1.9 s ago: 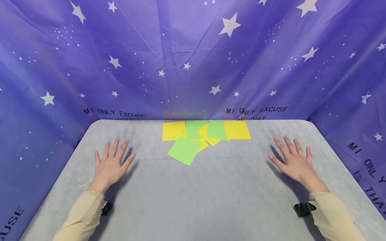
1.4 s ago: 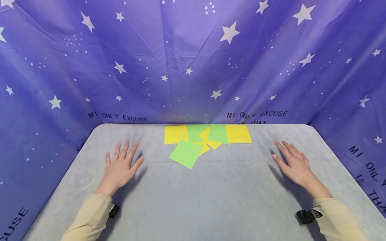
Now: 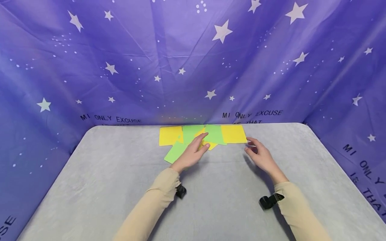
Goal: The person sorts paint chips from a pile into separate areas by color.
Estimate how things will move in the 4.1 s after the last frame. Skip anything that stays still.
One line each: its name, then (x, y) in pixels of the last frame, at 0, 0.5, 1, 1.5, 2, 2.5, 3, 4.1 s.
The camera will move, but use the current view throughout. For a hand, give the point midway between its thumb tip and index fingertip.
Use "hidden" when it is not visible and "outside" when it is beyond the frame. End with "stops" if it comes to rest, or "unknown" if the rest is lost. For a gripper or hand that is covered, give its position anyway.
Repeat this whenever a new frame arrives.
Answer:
yellow paint chip: (234, 134) (234, 134) (233, 134) (234, 142) (230, 151) (227, 162) (233, 172) (236, 179)
left hand: (211, 139) (222, 128) (227, 133) (223, 138) (220, 148) (219, 161) (223, 171) (225, 176)
right hand: (250, 143) (251, 133) (250, 132) (250, 143) (247, 153) (244, 162) (247, 171) (249, 174)

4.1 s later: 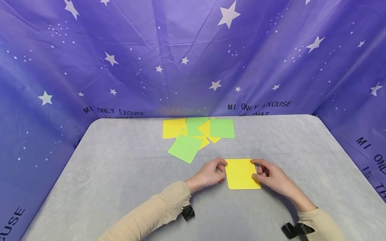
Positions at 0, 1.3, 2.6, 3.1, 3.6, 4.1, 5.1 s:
green paint chip: (222, 129) (222, 129) (223, 134) (223, 141) (220, 147) (212, 153) (175, 166)
left hand: (230, 171) (217, 137) (214, 134) (213, 139) (211, 145) (202, 151) (163, 166)
right hand: (255, 169) (247, 136) (240, 133) (238, 139) (235, 145) (227, 153) (189, 167)

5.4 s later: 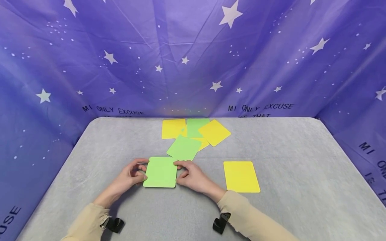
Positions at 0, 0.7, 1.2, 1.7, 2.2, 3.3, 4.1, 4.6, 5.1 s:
yellow paint chip: (215, 133) (215, 133) (215, 133) (215, 133) (215, 133) (214, 135) (219, 143) (221, 149) (230, 156)
left hand: (150, 170) (144, 170) (164, 167) (184, 162) (203, 149) (206, 141) (207, 145) (212, 153) (219, 159)
right hand: (178, 173) (179, 173) (199, 163) (218, 153) (230, 140) (233, 134) (235, 143) (236, 150) (245, 157)

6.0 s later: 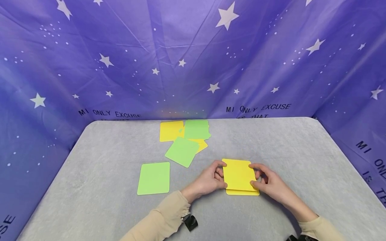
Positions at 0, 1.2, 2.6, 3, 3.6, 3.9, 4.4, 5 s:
green paint chip: (197, 130) (197, 130) (197, 130) (197, 130) (199, 131) (200, 133) (204, 136) (201, 145)
left hand: (230, 177) (209, 170) (188, 135) (185, 130) (187, 132) (187, 134) (189, 137) (188, 143)
right hand: (253, 175) (253, 171) (225, 140) (218, 132) (216, 129) (219, 129) (221, 132) (215, 141)

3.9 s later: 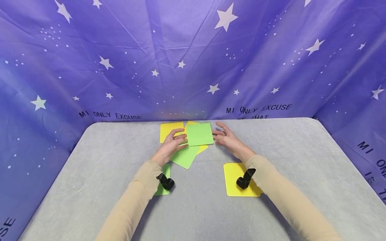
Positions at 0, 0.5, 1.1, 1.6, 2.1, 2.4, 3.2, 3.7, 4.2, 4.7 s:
green paint chip: (200, 135) (204, 137) (201, 146) (195, 154) (185, 160) (179, 163) (162, 173) (153, 180) (162, 181) (162, 181)
left hand: (188, 136) (189, 138) (188, 145) (182, 152) (172, 158) (165, 160) (149, 171) (140, 179) (137, 180) (149, 171)
right hand: (219, 130) (221, 133) (215, 142) (210, 151) (202, 156) (195, 159) (177, 168) (169, 175) (170, 176) (180, 169)

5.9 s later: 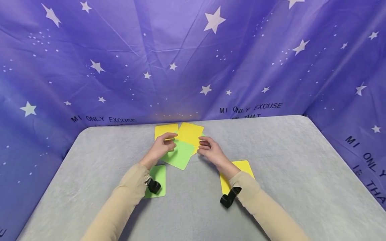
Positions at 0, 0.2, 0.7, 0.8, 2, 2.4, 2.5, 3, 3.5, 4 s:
yellow paint chip: (190, 133) (190, 133) (191, 133) (191, 133) (193, 141) (194, 145) (195, 145) (199, 150) (210, 154) (221, 160)
left hand: (178, 140) (179, 137) (180, 136) (180, 136) (181, 143) (182, 146) (183, 146) (188, 150) (199, 153) (211, 160)
right hand: (201, 145) (203, 143) (203, 140) (204, 139) (207, 143) (208, 146) (209, 146) (214, 150) (225, 153) (237, 160)

